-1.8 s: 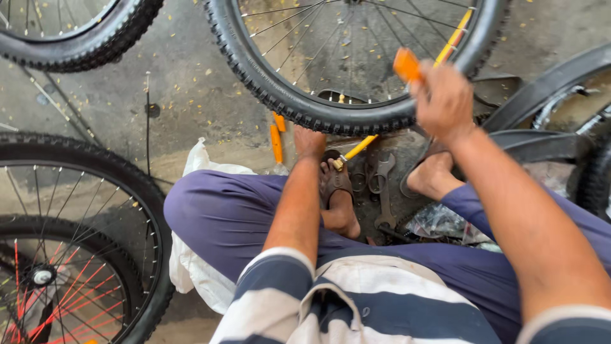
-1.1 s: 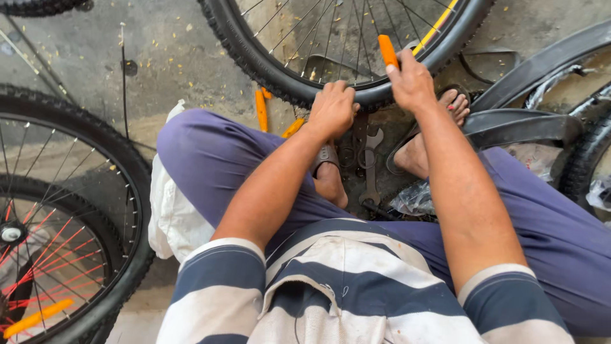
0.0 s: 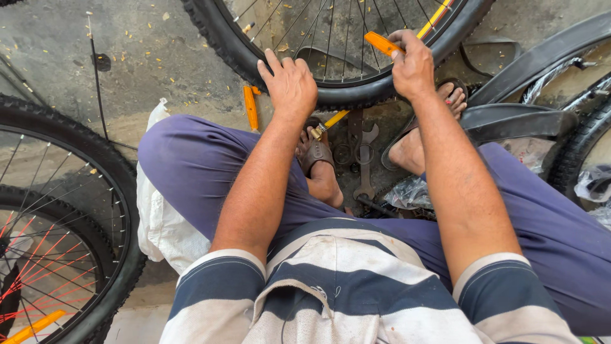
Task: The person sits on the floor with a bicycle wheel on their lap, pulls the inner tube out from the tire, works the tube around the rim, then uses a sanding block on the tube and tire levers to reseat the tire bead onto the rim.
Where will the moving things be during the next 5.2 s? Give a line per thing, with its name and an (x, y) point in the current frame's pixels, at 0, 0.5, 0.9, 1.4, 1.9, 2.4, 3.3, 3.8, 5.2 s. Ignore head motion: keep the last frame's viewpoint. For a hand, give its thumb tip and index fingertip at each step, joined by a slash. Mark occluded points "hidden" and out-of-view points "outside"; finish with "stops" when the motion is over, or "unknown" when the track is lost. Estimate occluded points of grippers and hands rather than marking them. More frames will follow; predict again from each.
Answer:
black bicycle wheel with knobby tire: (336, 24) (339, 20) (342, 21) (344, 18) (346, 15) (344, 22) (340, 31) (337, 34) (338, 38)
orange spoke reflector: (384, 44) (372, 44) (360, 42) (356, 35) (370, 30) (361, 47) (376, 49) (372, 50) (371, 53)
left hand: (304, 70)/(297, 68) (305, 67)/(296, 65) (310, 68)/(299, 65) (311, 69)/(299, 66) (311, 68)/(299, 64) (344, 66)/(336, 58) (373, 37)/(357, 59) (361, 72)/(364, 34) (357, 63)/(364, 40)
right hand: (391, 43)/(388, 25) (372, 45)/(375, 23) (362, 36)/(364, 19) (363, 36)/(366, 20) (361, 41)/(374, 26) (366, 44)/(367, 21) (362, 48)/(360, 42) (364, 56)/(363, 46) (355, 53)/(371, 42)

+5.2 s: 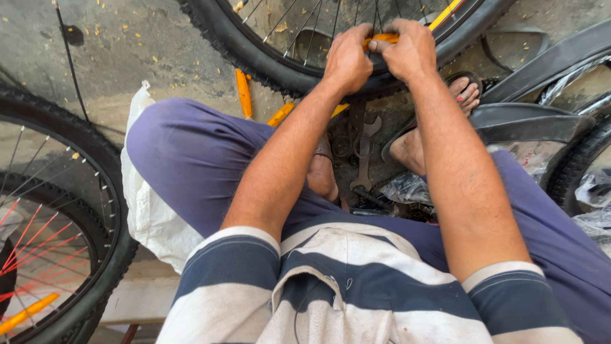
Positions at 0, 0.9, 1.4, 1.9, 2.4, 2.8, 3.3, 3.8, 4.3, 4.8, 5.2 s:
black bicycle wheel with knobby tire: (344, 19) (358, 41) (348, 37) (321, 38) outside outside outside outside outside outside (380, 18)
orange spoke reflector: (380, 40) (287, 29) hidden hidden hidden hidden outside outside outside outside hidden
orange spoke reflector: (243, 93) (243, 93) (231, 84) (183, 86) (253, 31) (270, 10) outside outside (225, 69) outside (284, 138)
left hand: (363, 51)/(374, 23) (134, 53)/(123, 42) (248, 92)/(228, 72) (202, 73)/(201, 80) (262, 30)/(262, 5) outside outside outside (224, 69)/(224, 55) (9, 125)/(4, 115) (281, 50)/(299, 56)
right hand: (362, 39)/(382, 26) (308, 71)/(316, 48) (332, 94)/(315, 59) (308, 76)/(288, 24) (385, 36)/outside (398, 14)/outside (367, 75)/(352, 28) (353, 68)/(341, 35) outside (312, 93)/(338, 76) (314, 99)/(305, 82)

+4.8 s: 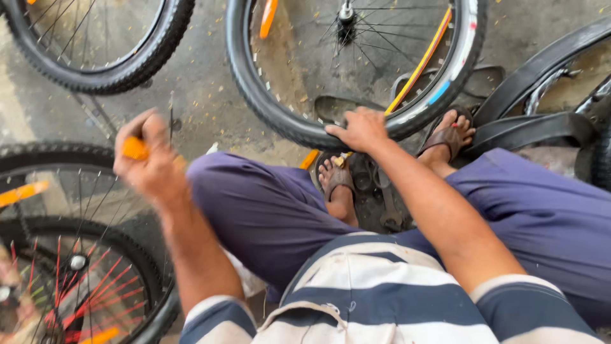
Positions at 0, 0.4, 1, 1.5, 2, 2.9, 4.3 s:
black bicycle wheel with knobby tire: (351, 33) (352, 56) (342, 81) (342, 81) (343, 78) (344, 82) (333, 82)
orange spoke reflector: (136, 149) (303, 124) (327, 101) (329, 119) (370, 104) (345, 116) hidden
left hand: (157, 125)/(155, 122) (299, 87)/(311, 91) (316, 91)/(326, 97) (318, 99)/(319, 108) (340, 138)/(332, 133) (350, 148)/(344, 144) (328, 113)/(324, 106)
right hand: (329, 132)/(348, 123) (326, 123)/(319, 115) (338, 114)/(339, 104) (341, 128)/(345, 111) (374, 116)/(380, 102) (353, 126)/(357, 114) (330, 118)/(325, 111)

